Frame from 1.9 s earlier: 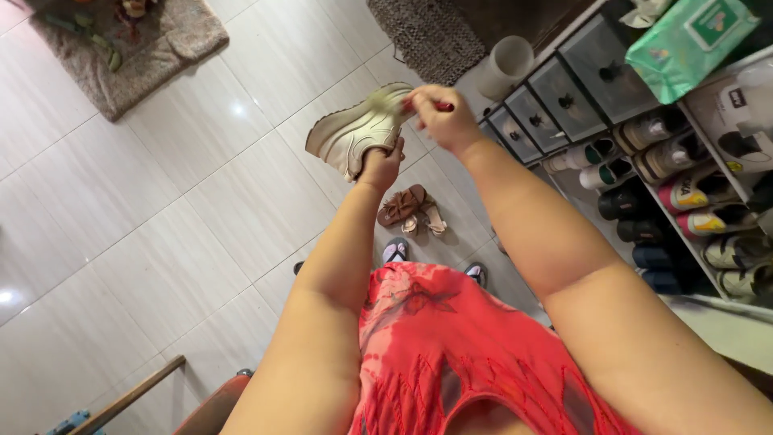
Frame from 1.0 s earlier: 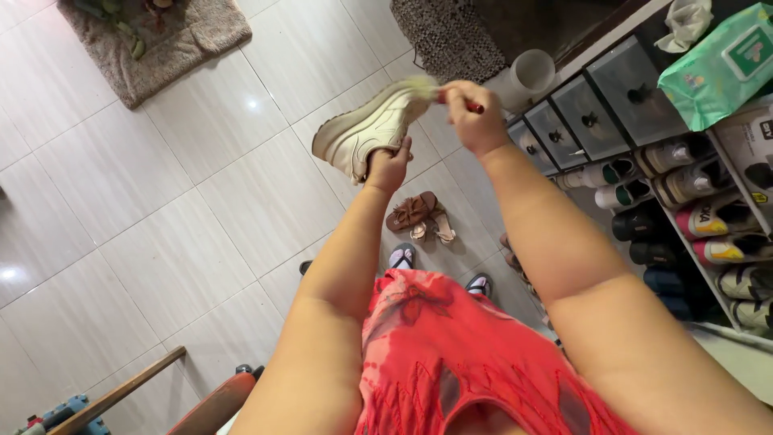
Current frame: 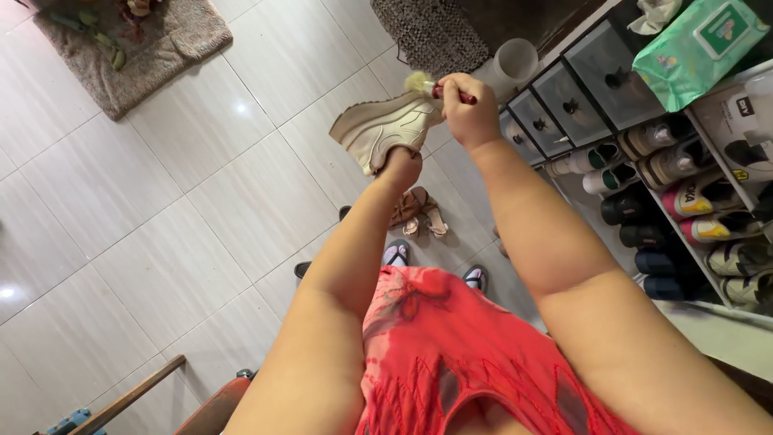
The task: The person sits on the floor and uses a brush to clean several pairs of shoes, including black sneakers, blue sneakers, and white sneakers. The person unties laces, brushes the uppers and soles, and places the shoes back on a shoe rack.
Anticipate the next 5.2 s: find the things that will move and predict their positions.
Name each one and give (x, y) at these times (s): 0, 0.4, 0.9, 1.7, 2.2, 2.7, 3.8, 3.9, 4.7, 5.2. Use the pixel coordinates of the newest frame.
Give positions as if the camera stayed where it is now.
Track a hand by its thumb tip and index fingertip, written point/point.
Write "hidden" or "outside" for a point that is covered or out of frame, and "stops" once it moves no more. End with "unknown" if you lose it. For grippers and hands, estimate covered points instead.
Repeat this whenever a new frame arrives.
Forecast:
cream platform sneaker: (382, 128) (375, 115) (383, 113) (386, 108) (390, 107) (394, 114) (364, 100) (371, 102) (393, 147) (459, 157)
red-handled brush: (440, 91) (425, 126) (437, 101) (425, 113) (427, 111) (451, 77) (462, 158) (447, 173) (411, 157) (512, 164)
left hand: (414, 160)/(408, 153) (398, 142)/(399, 143) (339, 116)/(386, 113) (338, 124)/(377, 126) (330, 117)/(381, 105) (322, 119)/(373, 107) (292, 131)/(331, 103) (293, 130)/(334, 104) (430, 173)/(426, 174) (457, 172)/(450, 172)
right hand: (433, 90)/(420, 95) (449, 115)/(435, 115) (435, 112)/(426, 118) (433, 117)/(422, 118) (436, 110)/(421, 113) (469, 82)/(452, 82) (463, 163)/(451, 164) (466, 161)/(455, 164) (433, 138)/(423, 144) (510, 160)/(510, 163)

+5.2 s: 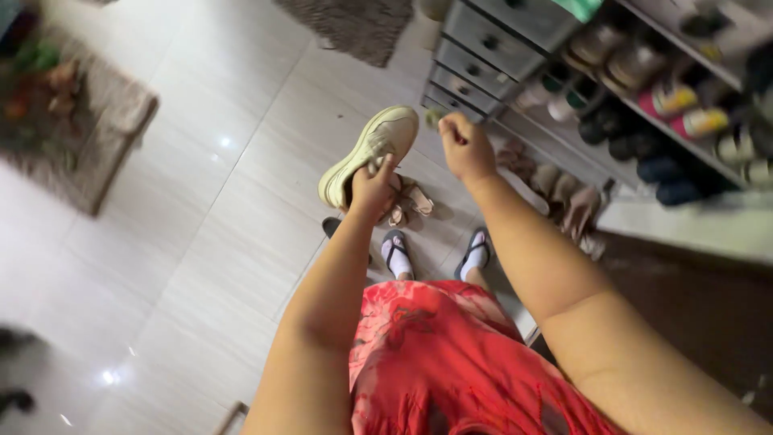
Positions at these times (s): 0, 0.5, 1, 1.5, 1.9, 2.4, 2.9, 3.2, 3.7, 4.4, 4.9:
cream platform sneaker: (371, 151) (521, 151) (542, 149) (567, 129) (555, 120) (556, 112) (545, 97) (545, 97) (545, 97) (545, 97) hidden
red-handled brush: (444, 124) (511, 200) (531, 186) (552, 177) (560, 152) (565, 142) (452, 177) (456, 181) (465, 162) (415, 168) (377, 212)
brown fringed sandal: (377, 175) (377, 175) (377, 175) (377, 175) (377, 175) (377, 175) (377, 175) (377, 175) (377, 175) (417, 157) (365, 191)
beige strappy heeled sandal: (417, 197) (417, 197) (417, 197) (417, 197) (417, 197) (417, 197) (412, 175) (418, 172) (471, 139) (465, 165) (465, 165)
beige strappy heeled sandal: (397, 215) (397, 215) (397, 215) hidden hidden hidden hidden (400, 174) (435, 144) (403, 173) (376, 198)
left hand: (392, 155)/(389, 155) (503, 141)/(513, 147) (534, 141)/(536, 151) (571, 141)/(567, 137) (522, 143)/(518, 136) (482, 146)/(477, 139) (408, 171)/(394, 161) (398, 181)/(390, 178) (437, 155)/(437, 154) (401, 172)/(399, 162) (344, 263)/(336, 272)
right hand: (441, 122)/(443, 124) (503, 187)/(508, 189) (527, 177)/(529, 181) (565, 139)/(561, 143) (570, 117)/(565, 120) (568, 116)/(574, 116) (422, 178)/(421, 171) (424, 182)/(428, 181) (460, 160)/(465, 164) (412, 168)/(411, 163) (359, 228)/(355, 228)

